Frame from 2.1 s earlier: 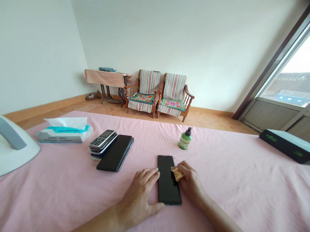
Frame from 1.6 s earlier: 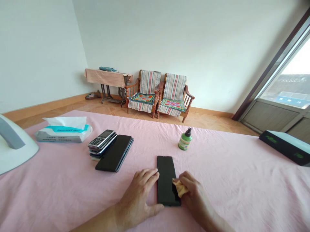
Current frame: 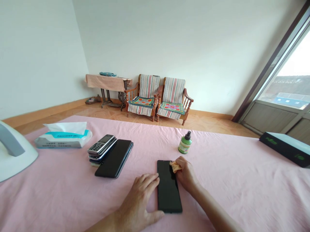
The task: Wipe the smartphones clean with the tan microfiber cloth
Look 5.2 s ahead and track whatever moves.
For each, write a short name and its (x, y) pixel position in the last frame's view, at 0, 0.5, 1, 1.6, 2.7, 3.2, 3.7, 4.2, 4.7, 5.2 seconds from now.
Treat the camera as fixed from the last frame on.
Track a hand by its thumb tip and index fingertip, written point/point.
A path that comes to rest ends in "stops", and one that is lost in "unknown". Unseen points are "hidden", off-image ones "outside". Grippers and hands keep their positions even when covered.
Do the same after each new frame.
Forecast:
tan microfiber cloth: (175, 166) (175, 165) (176, 172) (168, 167) (161, 168) (162, 179) (165, 200) (163, 186) (165, 200) (171, 216)
left hand: (162, 218)/(162, 181) (162, 219)/(162, 181) (161, 222)/(162, 181) (161, 222)/(162, 182) (161, 221)/(161, 208) (159, 218)/(161, 207) (162, 215)/(163, 173) (160, 213)/(160, 164) (161, 216)/(163, 171) (162, 215)/(164, 175)
right hand: (178, 168)/(176, 173) (178, 169)/(175, 171) (180, 174)/(176, 178) (172, 166)/(167, 170) (163, 168)/(157, 172) (164, 176)/(156, 179) (163, 196)/(155, 199) (166, 184)/(157, 188) (167, 196)/(157, 202) (172, 210)/(163, 219)

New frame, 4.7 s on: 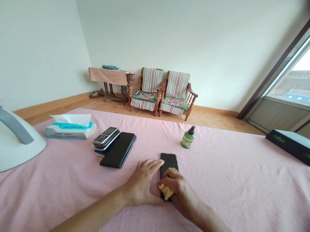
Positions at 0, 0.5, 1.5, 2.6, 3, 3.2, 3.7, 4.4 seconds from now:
tan microfiber cloth: (167, 191) (172, 205) (170, 205) (175, 213) (195, 200) (193, 204) (183, 208) (189, 197)
left hand: (163, 205)/(165, 164) (164, 204)/(166, 167) (164, 205)/(166, 167) (163, 207)/(166, 169) (169, 211)/(166, 169) (171, 213)/(167, 169) (166, 211)/(166, 167) (167, 208)/(166, 168)
right hand: (169, 187)/(159, 192) (173, 200)/(165, 208) (168, 196)/(159, 202) (173, 207)/(165, 217) (193, 198)/(185, 204) (189, 201)/(184, 209) (182, 202)/(176, 211) (188, 194)/(183, 199)

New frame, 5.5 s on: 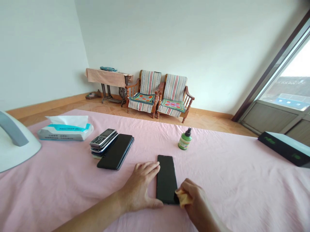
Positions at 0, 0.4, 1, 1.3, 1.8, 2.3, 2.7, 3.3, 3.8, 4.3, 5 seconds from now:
smartphone with black screen and blue back: (167, 179) (167, 179) (161, 175) (160, 169) (162, 173) (162, 172) (162, 172) (164, 166) (164, 166) (163, 166) (162, 166)
tan microfiber cloth: (183, 197) (180, 177) (178, 179) (184, 161) (180, 161) (177, 165) (178, 162) (168, 176) (162, 187) (157, 192) (181, 165)
left hand: (164, 211)/(163, 169) (161, 208)/(165, 178) (160, 201)/(165, 179) (153, 188)/(158, 187) (153, 185)/(162, 183) (153, 185)/(163, 182) (153, 184)/(163, 180) (153, 178)/(155, 181) (153, 178)/(154, 184) (153, 178)/(152, 185) (149, 174)/(151, 175)
right hand: (187, 200)/(181, 200) (176, 178)/(176, 183) (170, 172)/(170, 174) (176, 157)/(175, 160) (177, 161)/(171, 156) (177, 163)/(170, 156) (178, 163)/(171, 154) (171, 174)/(161, 163) (165, 182)/(155, 171) (162, 186)/(151, 174) (182, 167)/(174, 157)

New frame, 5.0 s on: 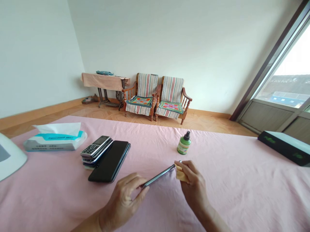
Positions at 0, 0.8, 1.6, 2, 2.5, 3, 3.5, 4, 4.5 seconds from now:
tan microfiber cloth: (181, 173) (183, 164) (183, 163) (185, 163) (177, 171) (181, 169) (173, 173) (173, 174) (182, 172)
left hand: (146, 186)/(149, 188) (143, 175)/(147, 172) (144, 175)/(148, 170) (144, 174)/(148, 171) (144, 178)/(149, 174) (145, 178)/(149, 174) (145, 178)/(149, 175) stops
right hand: (183, 175)/(173, 165) (178, 161)/(175, 159) (180, 164)/(176, 167) (181, 164)/(177, 163) (180, 171)/(171, 163) (180, 170)/(172, 162) (178, 171)/(169, 162) (177, 173)/(168, 165) (182, 173)/(174, 166)

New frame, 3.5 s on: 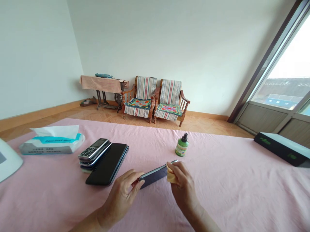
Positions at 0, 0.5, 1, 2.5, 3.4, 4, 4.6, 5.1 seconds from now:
tan microfiber cloth: (171, 175) (171, 176) (180, 174) (181, 174) (180, 176) (184, 172) (172, 179) (174, 177)
left hand: (143, 180)/(147, 177) (144, 181)/(149, 176) (143, 183)/(149, 178) (145, 175)/(144, 183) (142, 197)/(151, 178) (142, 186)/(148, 187) (147, 191)/(158, 182) (147, 191)/(157, 182)
right hand: (176, 173)/(167, 164) (176, 174)/(167, 166) (180, 175)/(172, 168) (179, 168)/(174, 170) (178, 168)/(175, 167) (183, 167)/(177, 162) (175, 179)/(166, 169) (176, 176)/(167, 167)

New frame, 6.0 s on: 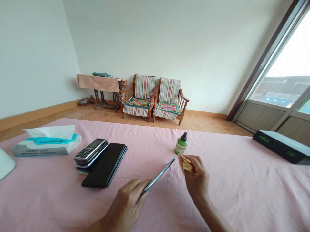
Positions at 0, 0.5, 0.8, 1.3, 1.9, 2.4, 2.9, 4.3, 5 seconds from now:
smartphone with black screen and blue back: (159, 176) (158, 175) (159, 176) (159, 177) (159, 176) (159, 176) (158, 176) (148, 179) (149, 178)
tan microfiber cloth: (186, 164) (165, 184) (173, 172) (178, 169) (164, 183) (153, 198) (152, 199) (165, 203) (159, 208)
left hand: (146, 192)/(156, 183) (147, 191)/(156, 181) (147, 192)/(157, 183) (145, 192)/(155, 183) (147, 191)/(157, 181) (148, 191)/(156, 185) (149, 192)/(155, 192) (145, 188)/(152, 180) (146, 188)/(153, 180)
right hand: (182, 161)/(181, 158) (170, 183)/(159, 171) (177, 172)/(167, 161) (181, 168)/(173, 159) (169, 182)/(160, 170) (158, 195)/(148, 182) (157, 197)/(146, 183) (168, 199)/(160, 187) (163, 206)/(152, 193)

